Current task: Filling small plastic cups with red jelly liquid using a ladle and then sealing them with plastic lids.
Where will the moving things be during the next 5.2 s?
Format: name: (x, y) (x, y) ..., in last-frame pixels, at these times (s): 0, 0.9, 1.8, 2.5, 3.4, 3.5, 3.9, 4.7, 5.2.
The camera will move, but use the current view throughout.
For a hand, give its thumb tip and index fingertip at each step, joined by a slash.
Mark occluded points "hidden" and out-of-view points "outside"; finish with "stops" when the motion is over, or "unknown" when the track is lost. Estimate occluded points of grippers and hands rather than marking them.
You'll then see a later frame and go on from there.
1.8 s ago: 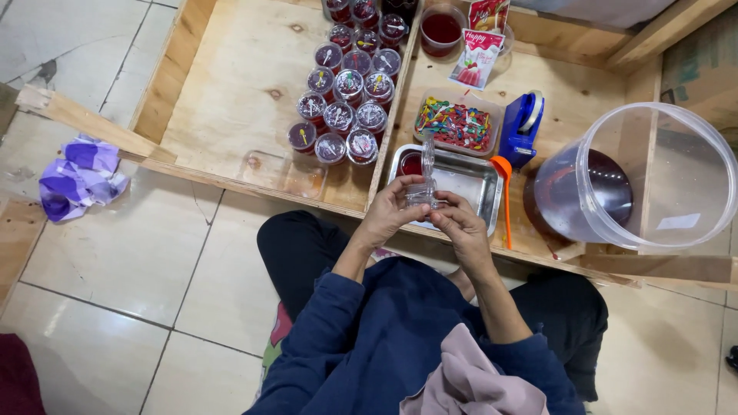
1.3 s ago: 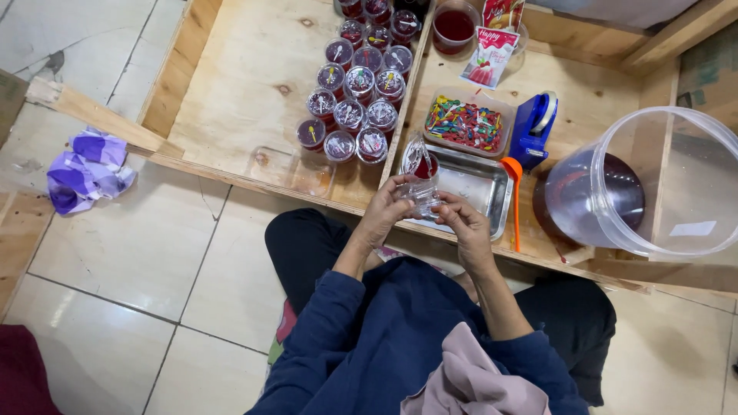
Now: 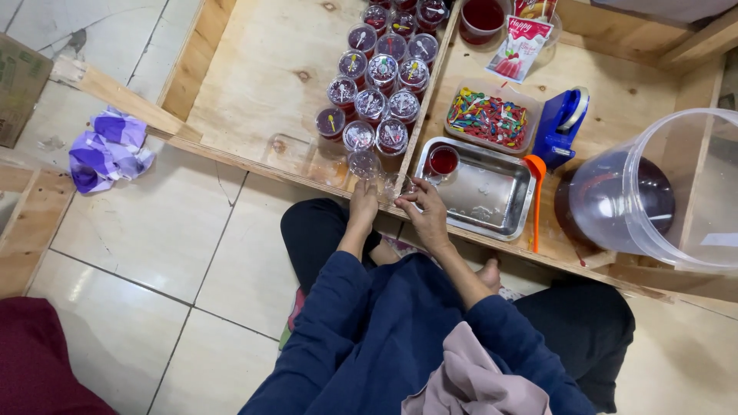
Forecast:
orange plastic ladle: (537, 193) (537, 193) (534, 185) (536, 179) (625, 212) (607, 209) (636, 171) (627, 210) (628, 170)
small clear plastic cup with hinged lid: (400, 193) (430, 189) (501, 211) (504, 214) (544, 212) (540, 211) (518, 211) stops
left hand: (374, 183)/(367, 178) (443, 203)/(433, 173) (497, 205)/(507, 189) (499, 212)/(508, 197) (535, 208)/(547, 191) (530, 208)/(543, 192) (515, 202)/(526, 189) stops
right hand: (395, 200)/(400, 195) (441, 201)/(440, 202) (526, 227)/(545, 212) (542, 219)/(544, 217) (663, 226)/(658, 225) (639, 215)/(634, 213) (657, 184)/(647, 185) (661, 207)/(655, 210) (651, 189)/(646, 191)

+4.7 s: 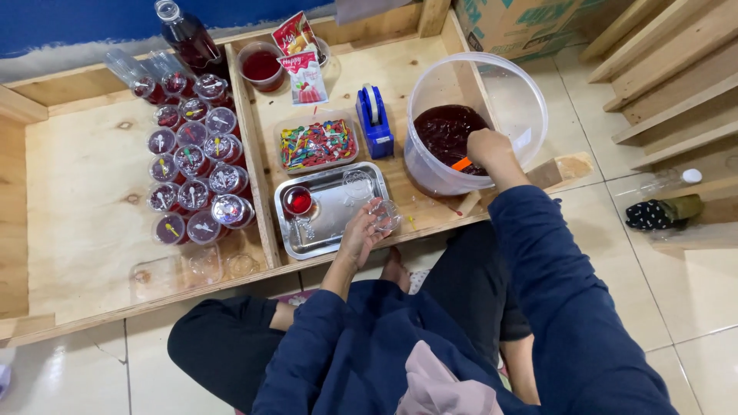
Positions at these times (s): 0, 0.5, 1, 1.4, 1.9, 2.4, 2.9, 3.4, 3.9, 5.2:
orange plastic ladle: (462, 164) (445, 134) (450, 160) (446, 134) (444, 161) (453, 125) (461, 124) (488, 127) (470, 159) (494, 149)
small clear plastic cup with hinged lid: (383, 217) (383, 217) (383, 217) (381, 213) (384, 213) (384, 214) (383, 213) (388, 205) (383, 186) (387, 191)
left hand: (373, 216)/(378, 199) (372, 215)/(376, 200) (371, 211)/(377, 199) (370, 207)/(374, 196) (374, 207)/(378, 196) (372, 207)/(377, 195) (370, 207)/(375, 195) (372, 199)/(378, 186) (367, 183)/(374, 168) (370, 188)/(381, 176)
right hand: (479, 150)/(478, 153) (466, 139)/(465, 142) (465, 149)/(464, 152) (469, 132)/(469, 138) (453, 155)/(451, 156) (457, 118)/(462, 117) (482, 108)/(479, 111) (542, 114)/(533, 115) (535, 152)/(522, 150) (549, 162)/(540, 158)

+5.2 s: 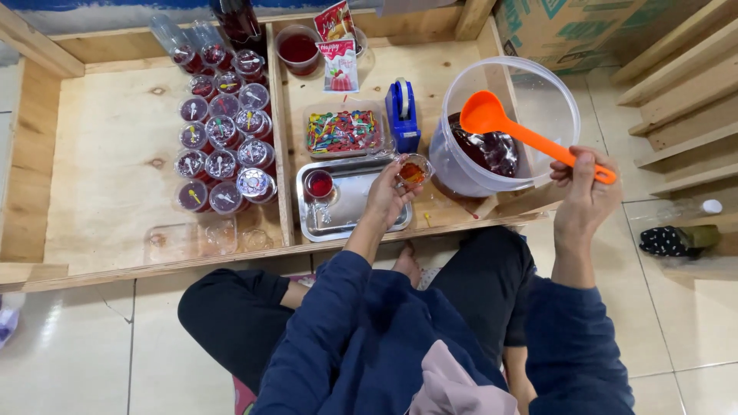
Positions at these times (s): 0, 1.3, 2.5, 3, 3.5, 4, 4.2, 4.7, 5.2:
orange plastic ladle: (528, 137) (530, 145) (456, 172) (507, 149) (475, 152) (498, 150) (517, 142) (525, 139) (460, 165)
small clear plastic cup with hinged lid: (412, 173) (411, 181) (407, 179) (406, 178) (405, 180) (405, 183) (405, 183) (404, 181) (398, 180)
left hand: (396, 168)/(407, 158) (396, 174)/(405, 168) (391, 168)/(395, 162) (390, 171)/(395, 165) (390, 171)/(393, 165) (391, 173)/(395, 166) (391, 176)/(399, 167) (390, 176)/(397, 164) (385, 171)/(390, 164)
right hand: (583, 153)/(573, 150) (600, 139)/(586, 136) (494, 192)/(488, 186) (567, 163)/(555, 157) (496, 145)/(495, 145) (543, 140)/(533, 138) (578, 137)/(565, 136) (604, 133)/(586, 132) (513, 160)/(499, 158)

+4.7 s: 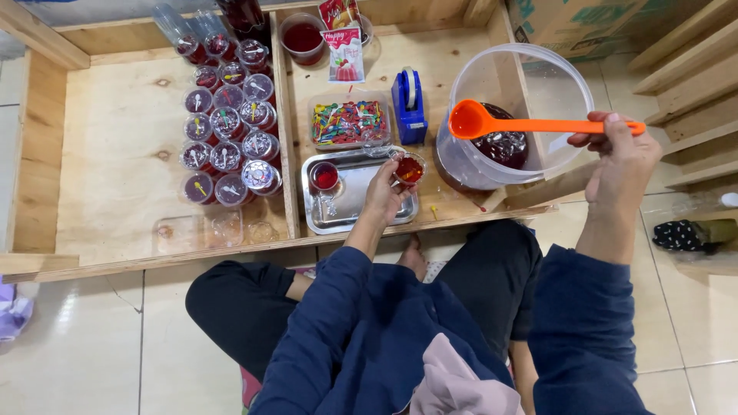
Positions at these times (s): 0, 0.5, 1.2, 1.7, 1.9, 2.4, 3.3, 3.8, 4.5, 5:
orange plastic ladle: (533, 126) (460, 154) (423, 171) (414, 164) (395, 166) (384, 161) stops
small clear plastic cup with hinged lid: (408, 171) (402, 170) (398, 170) (388, 174) (379, 183) (366, 178) stops
left hand: (394, 166)/(402, 154) (389, 161)/(394, 154) (383, 161)/(388, 155) (371, 165)/(377, 161) (363, 175)/(368, 170) (353, 170)/(359, 162) (349, 170)/(352, 166) (344, 173)/(348, 171) stops
right hand: (615, 118)/(597, 117) (519, 146)/(506, 144) (474, 199)/(467, 190) (457, 203)/(451, 191) (422, 200)/(417, 191) (400, 208)/(403, 186) (353, 189)/(350, 151) (354, 190)/(357, 151) (353, 141)/(364, 132) (354, 145)/(363, 142)

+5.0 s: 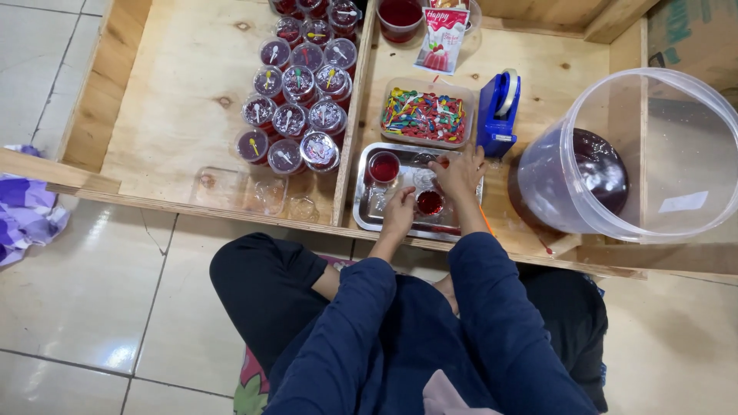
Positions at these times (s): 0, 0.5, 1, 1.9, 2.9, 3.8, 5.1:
orange plastic ladle: (485, 220) (458, 184) (456, 184) (476, 200) stops
left hand: (412, 195)/(415, 190) (403, 196)/(410, 181) (416, 199)/(428, 184) (419, 212)/(419, 198) (419, 203)/(415, 196) stops
right hand: (429, 165)/(439, 163) (447, 187)/(449, 184) (445, 201)/(446, 200) (437, 211)/(438, 206) (418, 217)/(434, 188) (419, 218)/(434, 189) (421, 217)/(421, 195)

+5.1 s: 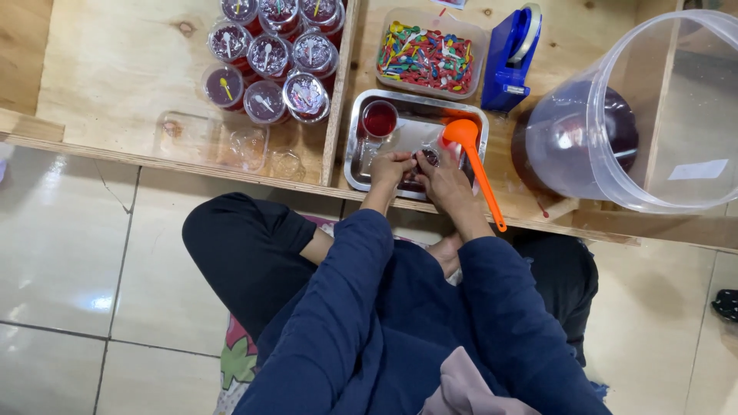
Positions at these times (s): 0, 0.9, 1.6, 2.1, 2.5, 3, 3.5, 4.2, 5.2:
right hand: (416, 179)/(417, 154) (431, 164)/(423, 148) (431, 159)/(435, 159) (431, 160)/(432, 163) (429, 161)/(428, 165) (429, 159)/(431, 162) (429, 162)/(429, 168) (425, 162)/(433, 168) (421, 168)/(433, 160)

